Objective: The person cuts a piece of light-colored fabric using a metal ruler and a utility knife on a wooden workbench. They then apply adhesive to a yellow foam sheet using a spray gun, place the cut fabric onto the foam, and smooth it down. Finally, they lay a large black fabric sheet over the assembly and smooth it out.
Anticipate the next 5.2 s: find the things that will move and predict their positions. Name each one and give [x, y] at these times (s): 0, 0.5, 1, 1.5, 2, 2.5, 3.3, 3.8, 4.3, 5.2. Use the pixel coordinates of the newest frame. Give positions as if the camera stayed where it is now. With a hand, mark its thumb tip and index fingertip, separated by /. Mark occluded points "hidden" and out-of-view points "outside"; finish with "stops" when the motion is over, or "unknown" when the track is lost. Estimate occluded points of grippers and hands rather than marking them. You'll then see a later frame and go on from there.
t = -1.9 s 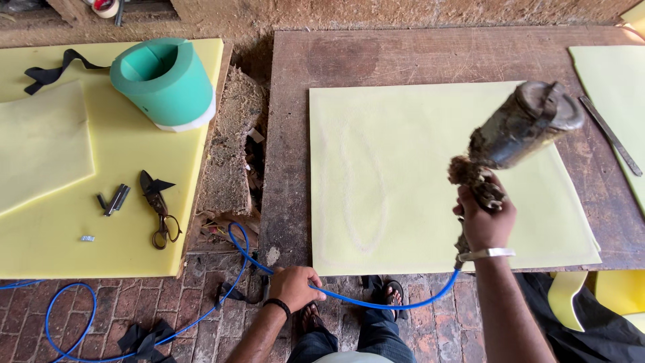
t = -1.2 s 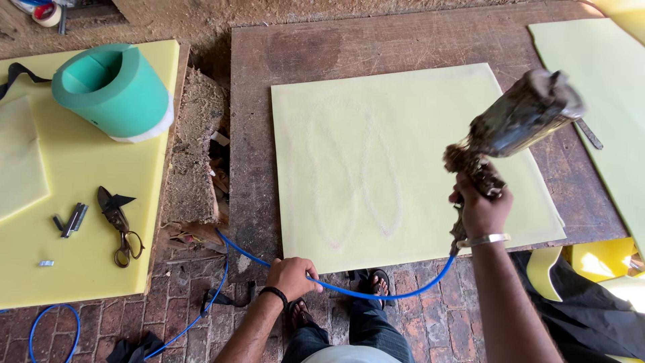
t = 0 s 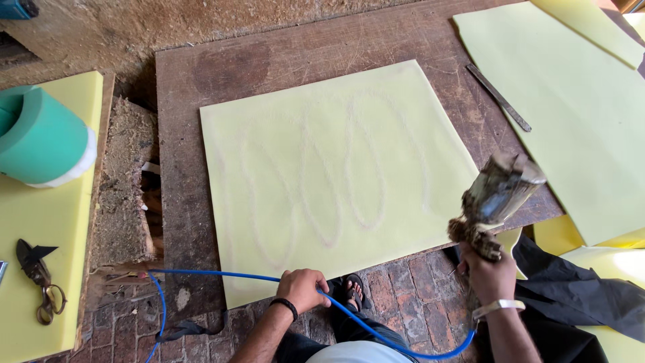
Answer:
metal spray gun with cup: [489, 212] [530, 124] [517, 238] [342, 247] [322, 204] [384, 201] [451, 166] [527, 172] [560, 227] [447, 120]
blue air hose: [300, 284] [299, 272] [300, 297] [249, 342] [199, 335] [219, 323] [266, 294] [284, 287] [300, 298] [257, 291]
left hand: [328, 306]/[322, 294] [326, 282]/[319, 277] [325, 317]/[321, 304] [268, 360]/[269, 344] [241, 345]/[239, 328] [258, 337]/[256, 321] [300, 310]/[295, 298] [315, 302]/[309, 292] [327, 318]/[323, 303] [290, 299]/[283, 285]
right hand: [463, 239]/[467, 233] [485, 158]/[492, 149] [479, 263]/[485, 252] [349, 285]/[356, 264] [328, 237]/[335, 216] [375, 237]/[387, 218] [432, 206]/[443, 187] [483, 210]/[493, 200] [511, 253]/[520, 244] [423, 160]/[426, 155]

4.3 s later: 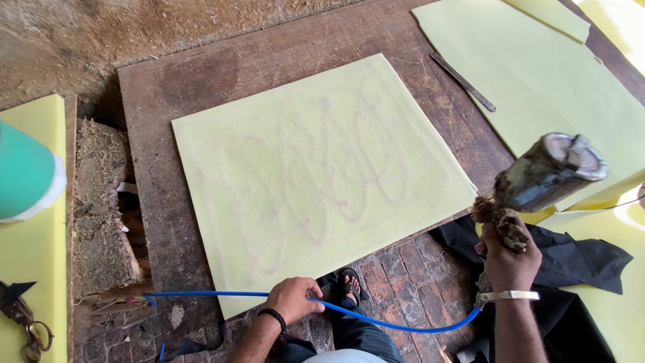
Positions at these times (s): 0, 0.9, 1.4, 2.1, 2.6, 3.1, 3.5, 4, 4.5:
metal spray gun with cup: [524, 194] [412, 107] [302, 133] [192, 176] [85, 199] [70, 202] [74, 226] stops
blue air hose: [294, 296] [267, 294] [245, 320] outside [193, 310] stops
left hand: [323, 312]/[317, 299] [285, 300]/[276, 287] [239, 329]/[232, 313] [178, 321]/[177, 314] [174, 339]/[174, 333] [138, 327]/[141, 323] [158, 309]/[161, 303] [257, 301]/[261, 300] [385, 356]/[389, 348]
right hand: [486, 225]/[493, 215] [395, 147]/[398, 142] [308, 174]/[313, 156] [210, 214]/[217, 191] [106, 226]/[126, 201] [91, 240]/[115, 198] [164, 263]/[163, 246] [347, 320]/[350, 306] outside

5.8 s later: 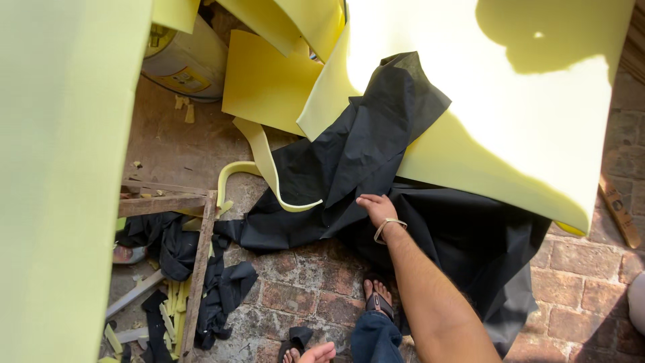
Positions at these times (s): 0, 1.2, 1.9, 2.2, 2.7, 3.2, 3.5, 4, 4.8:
large black fabric sheet: [348, 161] outside outside outside outside outside outside outside outside
left hand: [343, 343]/[334, 330] outside unknown
right hand: [354, 195]/[359, 187] outside outside outside outside outside outside outside outside

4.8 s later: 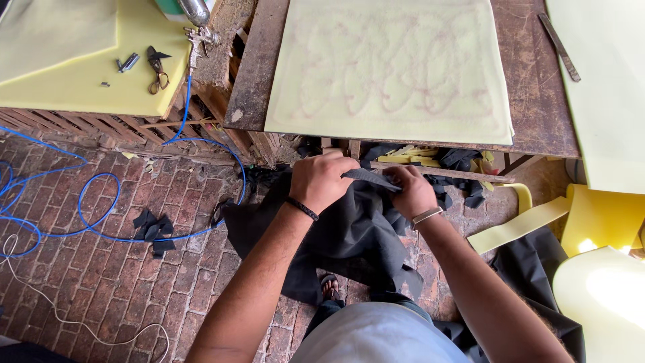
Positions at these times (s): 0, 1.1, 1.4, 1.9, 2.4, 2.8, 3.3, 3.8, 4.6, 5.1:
large black fabric sheet: [343, 227] [378, 184] [381, 182] [384, 186] [408, 189] [392, 184] [409, 131] [399, 60] [394, 76] [398, 94]
left hand: [354, 174]/[355, 166] [238, 158]/[232, 158] [238, 141]/[233, 138] [255, 152]/[243, 143] [229, 168]/[223, 168] [197, 144]/[194, 146] [184, 46]/[176, 46] outside [279, 14]/[270, 18] [273, 57]/[260, 54]
right hand: [390, 191]/[386, 176] [524, 162]/[523, 152] [541, 195]/[538, 190] [535, 188]/[541, 179] [601, 156]/[603, 153] [597, 160]/[617, 149] outside outside [509, 31]/[515, 27] [468, 58]/[476, 51]

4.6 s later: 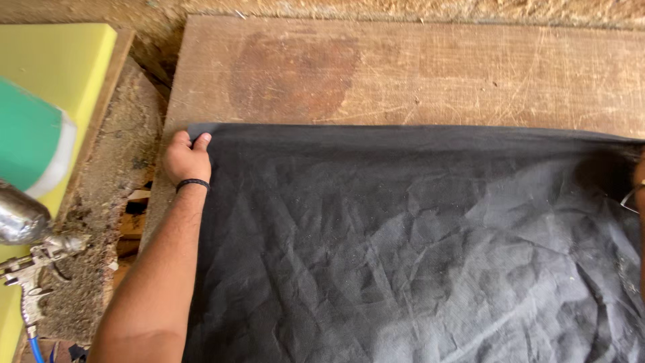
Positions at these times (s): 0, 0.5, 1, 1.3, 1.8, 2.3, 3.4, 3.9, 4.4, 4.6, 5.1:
large black fabric sheet: [413, 247] [418, 267] [423, 270] [430, 304] [445, 347] [422, 324] [398, 287] [395, 267] [392, 259] [386, 258] [378, 260]
left hand: [209, 130]/[193, 139] [205, 211]/[183, 203] outside outside outside outside [302, 291]/[299, 249] [345, 241]/[344, 198] [282, 153]/[268, 120] [282, 151]/[268, 117] [281, 147]/[270, 115]
right hand: [610, 150]/[620, 145] [552, 251]/[573, 246] outside outside outside outside outside/[299, 339] [367, 229]/[385, 197] [300, 201]/[315, 163] [323, 159]/[345, 122] [330, 162]/[356, 125]

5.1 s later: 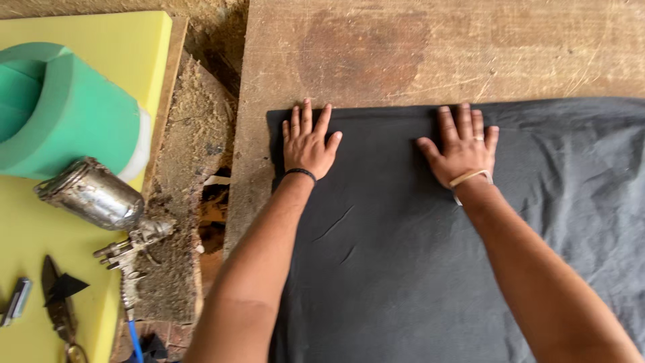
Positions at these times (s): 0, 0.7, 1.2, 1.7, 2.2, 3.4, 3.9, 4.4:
large black fabric sheet: [453, 237] [461, 271] [465, 284] [431, 284] [433, 300] [561, 330] [623, 355] [633, 358]
left hand: [343, 130]/[330, 98] [290, 256]/[272, 240] [290, 245]/[291, 244] [276, 239]/[264, 224] [255, 360]/[242, 356] outside/[564, 338] [561, 362]/[545, 318] [552, 357]/[536, 313]
right hand: [403, 141]/[427, 103] [362, 339]/[374, 296] [366, 357]/[384, 317] [332, 320]/[353, 277] outside/[315, 332] outside outside outside

